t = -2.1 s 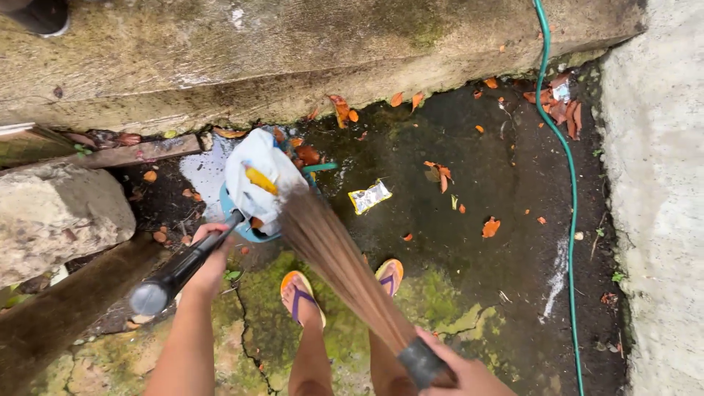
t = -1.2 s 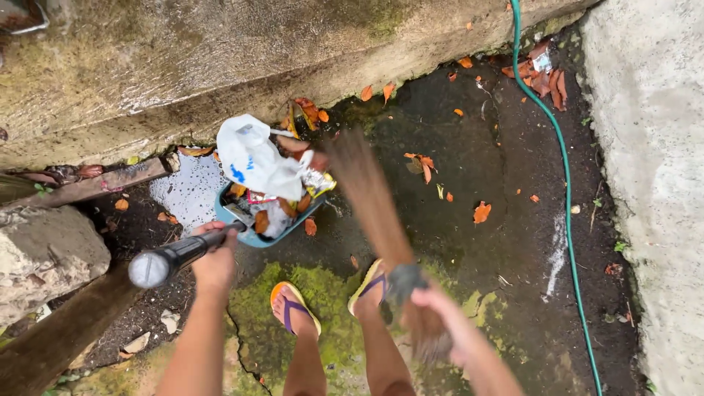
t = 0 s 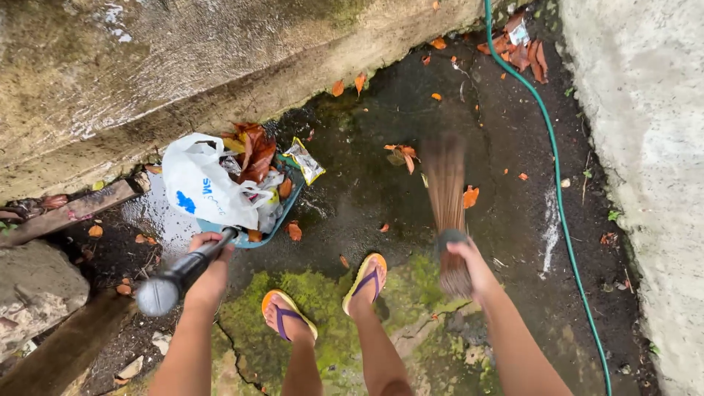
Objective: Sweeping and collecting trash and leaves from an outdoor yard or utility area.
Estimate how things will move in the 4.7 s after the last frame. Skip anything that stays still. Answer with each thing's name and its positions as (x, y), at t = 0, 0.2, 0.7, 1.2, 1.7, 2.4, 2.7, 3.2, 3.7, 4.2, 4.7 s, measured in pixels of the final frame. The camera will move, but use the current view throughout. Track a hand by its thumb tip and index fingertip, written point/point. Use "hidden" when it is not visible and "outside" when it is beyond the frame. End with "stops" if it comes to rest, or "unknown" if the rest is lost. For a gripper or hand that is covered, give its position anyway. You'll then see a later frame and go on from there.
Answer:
brown stick broom: (449, 215) (412, 214) (367, 212) (428, 220) (442, 212) (482, 224) (500, 225) (447, 213) (466, 178) (543, 140) (590, 127)
blue long-handled dustpan: (251, 209) (252, 207) (249, 208) (244, 195) stops
white plastic bag with blue logo: (206, 181) (226, 173) (229, 172) (225, 167) (225, 167) (225, 167) (225, 167) (225, 167) (225, 167) (225, 167) hidden
left hand: (231, 249)/(219, 242) (242, 245)/(229, 238) (229, 258)/(201, 246) (240, 249)/(219, 256) (400, 168)/(361, 149) (438, 146)/(412, 117) (458, 131)/(430, 101) (442, 136)/(422, 106) (438, 135)/(414, 110) (541, 137)/(526, 144) (589, 130)/(559, 133)
right hand: (449, 246)/(451, 234) (431, 240)/(422, 250) (383, 246)/(377, 235) (448, 265)/(439, 248) (456, 243)/(440, 250) (509, 264)/(480, 265) (500, 243)/(482, 249) (457, 239)/(436, 242) (481, 208)/(459, 202) (574, 176)/(546, 176) (625, 146)/(598, 152)

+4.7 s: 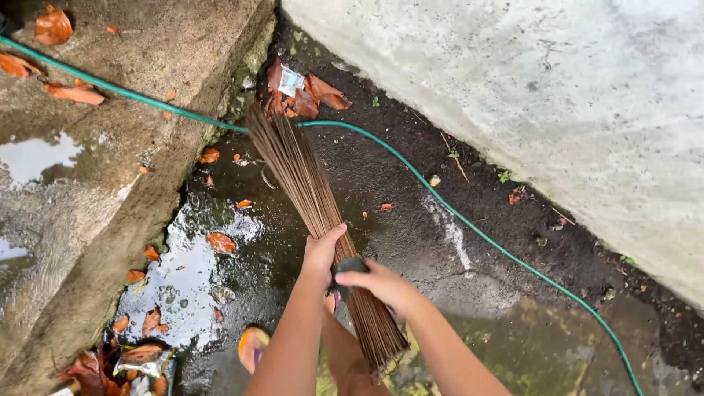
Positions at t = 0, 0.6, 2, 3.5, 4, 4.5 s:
brown stick broom: (332, 233) (237, 90) (351, 132) (337, 171) (338, 176) (296, 215)
green garden hose: (424, 181) (424, 181) (424, 181) (329, 100) stops
white Surf detergent sachet: (290, 80) (290, 80) (290, 80) (290, 80) (257, 113) hidden
left hand: (342, 226)/(329, 228) (285, 97)/(297, 106) (317, 150)/(326, 166) outside (230, 2)/outside (236, 6)/outside
right hand: (338, 284)/(344, 267) (347, 150)/(359, 111) (379, 187)/(386, 150) (365, 207)/(369, 175) (367, 208)/(362, 172) (324, 247)/(316, 216)

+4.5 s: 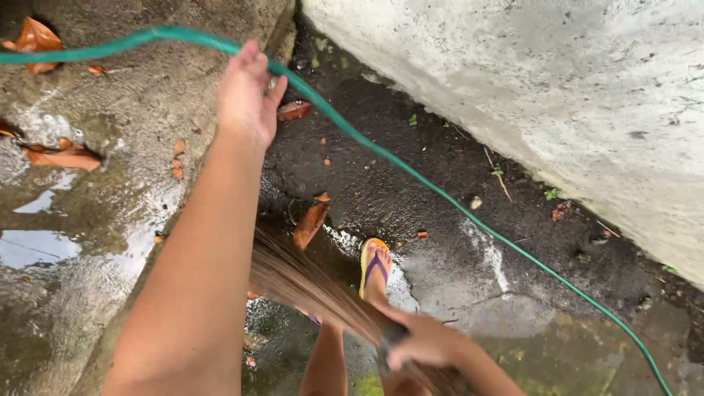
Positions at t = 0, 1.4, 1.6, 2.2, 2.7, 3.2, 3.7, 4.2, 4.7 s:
brown stick broom: (352, 314) (378, 294) (319, 340) (438, 353) (402, 352) (355, 314) outside outside outside
green garden hose: (368, 143) (373, 163) (394, 193) stops
white Surf detergent sachet: hidden hidden hidden hidden (225, 336) (225, 336) (216, 365) (213, 364) (210, 363)
left hand: (264, 57)/(258, 39) (291, 72)/(263, 48) (291, 114)/(266, 86) (293, 251)/(264, 229) (282, 308)/(262, 284) outside/(188, 379) outside outside outside
right hand: (396, 371)/(372, 304) (382, 379)/(396, 317) outside/(340, 363) (453, 389)/(450, 350) outside/(425, 337) (396, 339)/(385, 297) outside/(307, 394) outside outside/(267, 380)

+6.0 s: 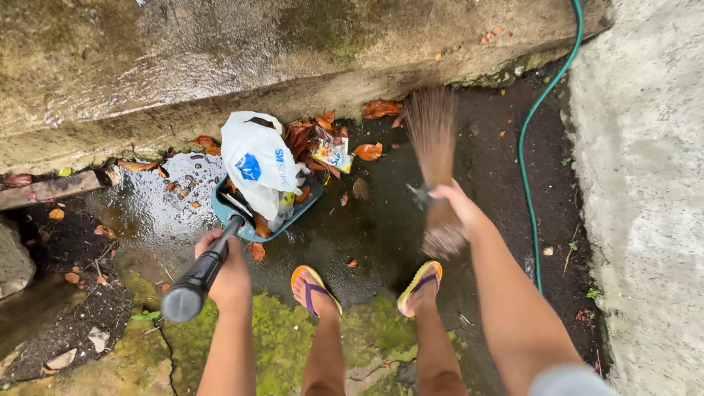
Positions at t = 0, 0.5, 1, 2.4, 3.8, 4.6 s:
brown stick broom: (437, 176) (436, 218) (467, 227) (324, 249) (350, 229) (305, 239)
blue long-handled dustpan: (259, 200) (266, 201) (270, 202) (252, 207) (252, 202) (250, 212)
white plastic bag with blue logo: (259, 160) (261, 162) (261, 165) (221, 175) (229, 176) (217, 191)
white Surf detergent sachet: (333, 154) (326, 171) (330, 171) (314, 173) (311, 179) (301, 187)
left hand: (232, 237)/(220, 235) (251, 244)/(238, 233) (257, 247)/(247, 235) (241, 248)/(230, 237) (236, 242)/(244, 230) (243, 244)/(239, 232)
right hand: (433, 195)/(443, 184) (465, 275)/(460, 219) (500, 288)/(496, 236) (332, 291)/(343, 245) (346, 246)/(363, 220) (364, 303)/(336, 244)

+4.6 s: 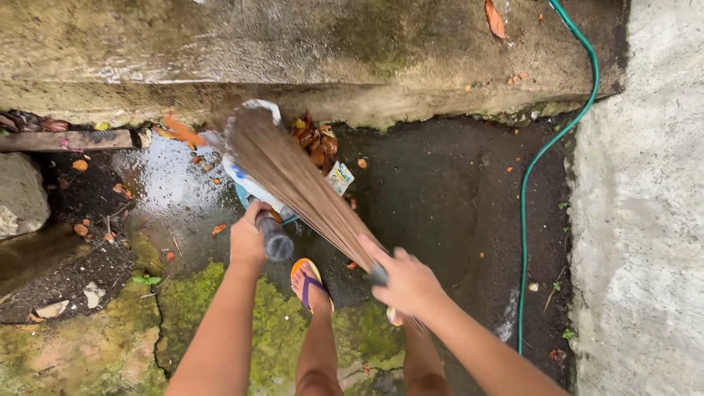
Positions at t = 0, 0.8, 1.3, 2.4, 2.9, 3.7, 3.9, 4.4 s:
brown stick broom: (336, 225) (436, 268) (393, 218) (376, 275) (303, 301) (391, 275) (393, 263) outside
blue long-handled dustpan: (273, 196) (268, 196) (217, 246) (181, 316) (171, 282) (174, 266) (166, 255) (91, 230)
white plastic bag with blue logo: (248, 171) (275, 165) (212, 212) (164, 284) (163, 240) (149, 229) (134, 216) (76, 193)
white Surf detergent sachet: (340, 178) (337, 179) (216, 177) stops
left hand: (269, 222)/(268, 211) (243, 242)/(235, 232) (196, 347)/(180, 336) (166, 388)/(152, 385) (143, 342)/(129, 336) (123, 331)/(98, 331) (104, 322)/(78, 321) outside
right hand: (380, 293)/(363, 235) (458, 336)/(457, 267) (386, 232)/(388, 227) (398, 277)/(375, 291) (322, 297)/(299, 307) (399, 282)/(381, 291) (401, 255)/(389, 265) outside/(264, 386)

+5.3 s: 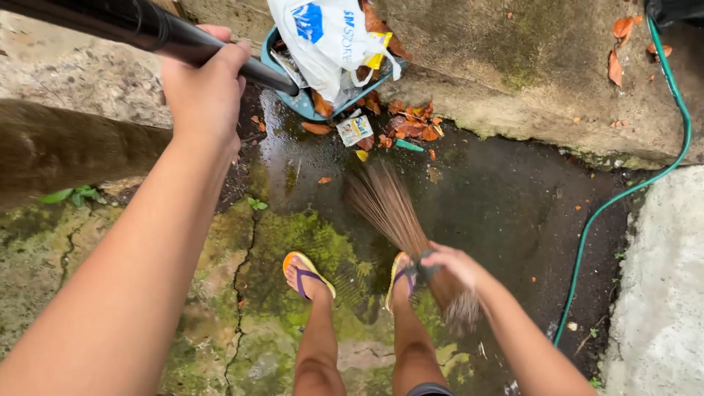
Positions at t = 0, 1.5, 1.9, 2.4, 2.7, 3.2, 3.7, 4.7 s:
brown stick broom: (416, 247) (350, 189) (354, 193) (363, 181) (374, 190) (405, 230) (465, 234) (472, 234)
blue long-handled dustpan: (317, 77) (292, 31) (313, 35) (315, 39) (316, 40) (339, 53) (342, 78) (358, 101)
white plastic bag with blue logo: (324, 38) outside outside outside outside outside (339, 27) (352, 54)
white Surf detergent sachet: (354, 130) (443, 97) (521, 82) (521, 82) (521, 82) (521, 82) (567, 89) (637, 54)
green plastic strip: (408, 145) (408, 145) (408, 145) (408, 145) (408, 145) (408, 145) (408, 145) (428, 142)
left hand: (244, 47)/(222, 35) (142, 74)/(118, 61) (175, 72)/(152, 60) (179, 77)/(160, 66) (179, 77)/(162, 68) (216, 79)/(197, 68) (230, 106)/(210, 95) (244, 144)/(230, 137)
right hand: (429, 260)/(426, 254) (361, 207)/(366, 185) (360, 213)/(369, 186) (367, 206)/(374, 183) (369, 205)/(377, 189) (413, 268)/(420, 240) (481, 275)/(476, 237) (484, 283)/(484, 243)

